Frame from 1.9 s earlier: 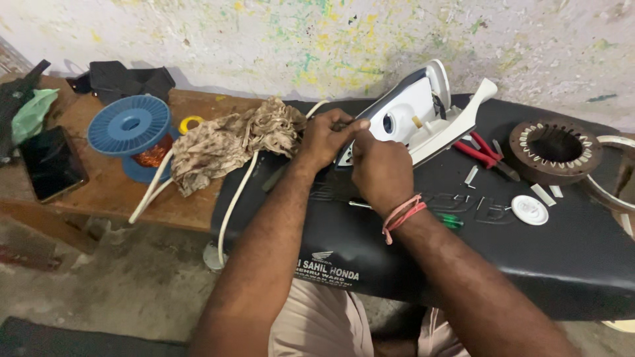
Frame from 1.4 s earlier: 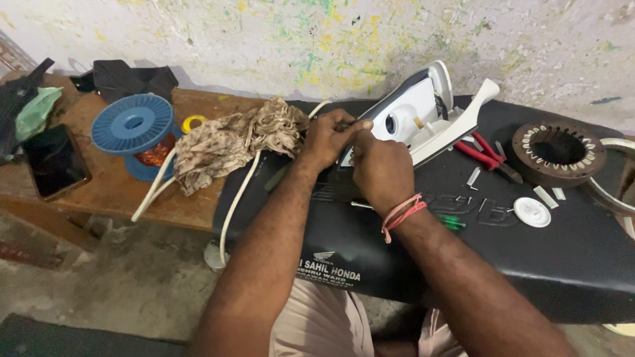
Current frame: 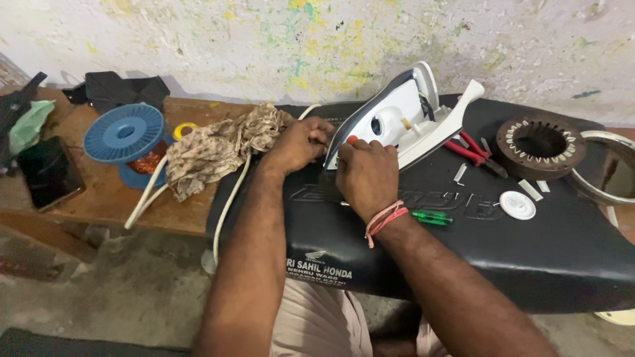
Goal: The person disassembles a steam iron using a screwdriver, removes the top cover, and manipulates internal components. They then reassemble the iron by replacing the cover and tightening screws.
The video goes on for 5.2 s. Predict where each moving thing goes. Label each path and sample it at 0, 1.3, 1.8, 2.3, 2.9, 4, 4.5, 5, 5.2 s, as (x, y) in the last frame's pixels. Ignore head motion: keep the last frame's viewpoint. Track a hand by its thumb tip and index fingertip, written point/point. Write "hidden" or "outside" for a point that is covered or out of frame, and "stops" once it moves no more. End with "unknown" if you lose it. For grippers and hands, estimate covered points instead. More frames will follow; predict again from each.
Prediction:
blue and white iron top cover: (380, 111) (379, 111) (383, 114) (384, 114) (385, 114) (398, 123) stops
white iron base: (419, 143) (417, 143) (426, 145) (431, 151) (430, 150) (448, 168) stops
left hand: (326, 151)/(334, 133) (322, 155)/(330, 124) (328, 157)/(334, 131) (326, 154)/(333, 130) (324, 155)/(332, 128) (331, 151)/(339, 134) (332, 144)/(341, 110) stops
right hand: (341, 157)/(344, 158) (342, 165)/(344, 157) (345, 166)/(341, 159) (348, 170)/(349, 167) (344, 167)/(347, 166) (369, 187)/(372, 170) (372, 184)/(377, 169) (373, 181)/(375, 164) (371, 180)/(374, 163)

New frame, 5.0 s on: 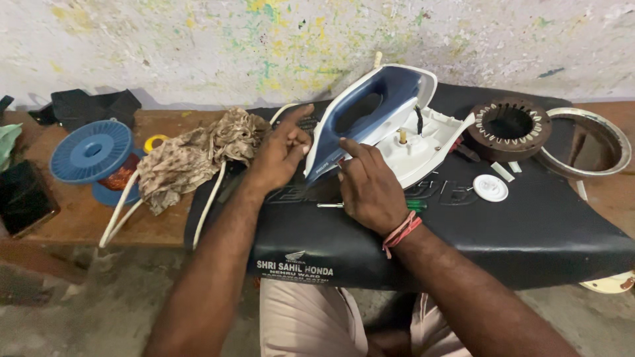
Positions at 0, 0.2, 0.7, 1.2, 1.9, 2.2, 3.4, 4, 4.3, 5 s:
left hand: (303, 149)/(309, 109) (306, 146)/(311, 107) (310, 146)/(311, 114) (306, 148)/(303, 104) (307, 145)/(311, 110) (307, 147)/(309, 108) (306, 144)/(306, 106) (312, 146)/(316, 122) (309, 151)/(313, 144) (314, 143)/(306, 152)
right hand: (343, 176)/(341, 159) (341, 176)/(341, 159) (343, 176)/(344, 160) (343, 176)/(344, 159) (345, 180)/(346, 162) (345, 178)/(346, 162) (345, 178)/(347, 162) (421, 66)/(427, 59) (419, 71)/(429, 71) (420, 72)/(432, 74)

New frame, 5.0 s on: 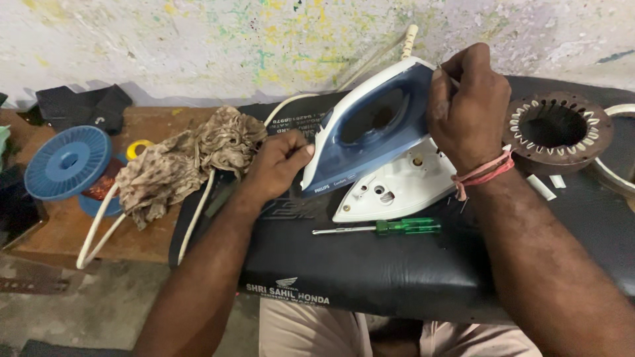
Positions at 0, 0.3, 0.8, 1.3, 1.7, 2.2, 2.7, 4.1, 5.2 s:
blue and white iron top cover: (371, 126) (373, 126) (372, 128) (378, 127) (378, 127) (378, 127) (378, 127) (383, 135) (410, 141)
small silver screw: hidden hidden (305, 155) (306, 133) (371, 107) (374, 116) (381, 129) hidden hidden
small silver screw: hidden hidden hidden (407, 88) (403, 98) (400, 106) hidden hidden hidden
left hand: (312, 150)/(304, 159) (305, 162)/(309, 158) (299, 143)/(302, 150) (299, 117)/(301, 117) (365, 100)/(372, 88) (368, 116)/(374, 102) (373, 125)/(371, 93) (357, 127)/(349, 110) (376, 159)/(371, 99)
right hand: (440, 70)/(455, 71) (441, 70)/(455, 72) (447, 70)/(460, 73) (417, 98)/(425, 93) (406, 108)/(398, 85) (397, 112)/(398, 105) (387, 129)/(392, 124) (447, 191)/(448, 176) (439, 130)/(434, 78)

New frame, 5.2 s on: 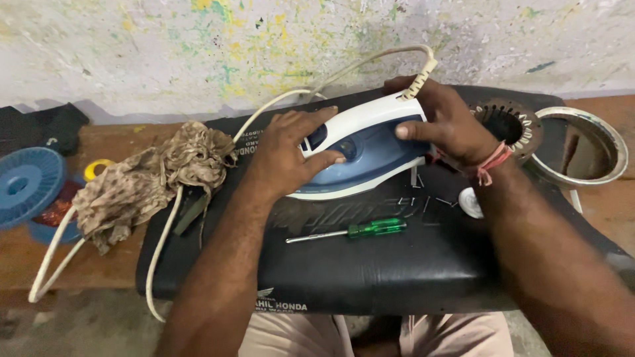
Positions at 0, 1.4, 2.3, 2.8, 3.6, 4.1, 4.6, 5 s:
blue and white iron top cover: (365, 144) (343, 147) (343, 144) (342, 144) (341, 142) (341, 141) (343, 139) (347, 143)
left hand: (342, 165)/(333, 109) (301, 205)/(274, 149) (299, 193)/(278, 151) (296, 192)/(276, 153) (290, 196)/(275, 153) (287, 175)/(278, 149) (289, 176)/(278, 148) (305, 182)/(284, 151)
right hand: (396, 135)/(388, 89) (398, 139)/(390, 82) (396, 138)/(393, 83) (397, 137)/(393, 86) (392, 142)/(392, 82) (391, 136)/(396, 78) (396, 136)/(393, 81) (401, 146)/(387, 91)

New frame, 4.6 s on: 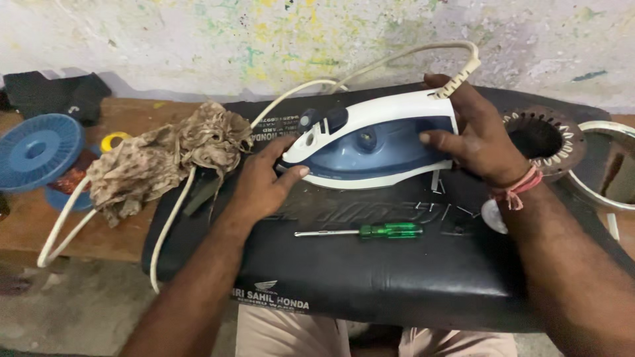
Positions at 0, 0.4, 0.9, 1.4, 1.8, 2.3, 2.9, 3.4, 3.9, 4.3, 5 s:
left hand: (304, 171)/(296, 140) (321, 178)/(302, 143) (327, 187)/(305, 154) (339, 170)/(318, 150) (336, 163)/(316, 137) (338, 164)/(316, 141) (340, 165)/(317, 144) (339, 162)/(312, 138) (338, 161)/(309, 135) stops
right hand: (424, 139)/(427, 81) (428, 151)/(420, 90) (418, 143)/(422, 90) (412, 144)/(420, 92) (426, 149)/(455, 86) (445, 220)/(446, 212) (446, 225)/(448, 215) (411, 176)/(418, 167) (378, 144)/(381, 142) (377, 146)/(380, 145) (381, 147)/(378, 139)

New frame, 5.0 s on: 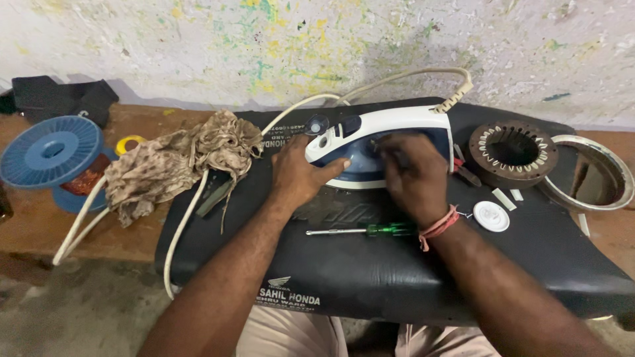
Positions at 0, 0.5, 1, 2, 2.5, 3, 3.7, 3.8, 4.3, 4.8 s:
green-handled screwdriver: (372, 230) (372, 230) (372, 230) (372, 230) (372, 230) (379, 226) (409, 97) stops
right hand: (386, 152)/(384, 145) (370, 143)/(379, 146) (368, 144)/(381, 154) (370, 150)/(384, 157) (359, 195)/(373, 180) (401, 235)/(396, 215) (408, 95)/(409, 36) (411, 91)/(414, 33) (412, 92)/(412, 38) (407, 93)/(407, 40)

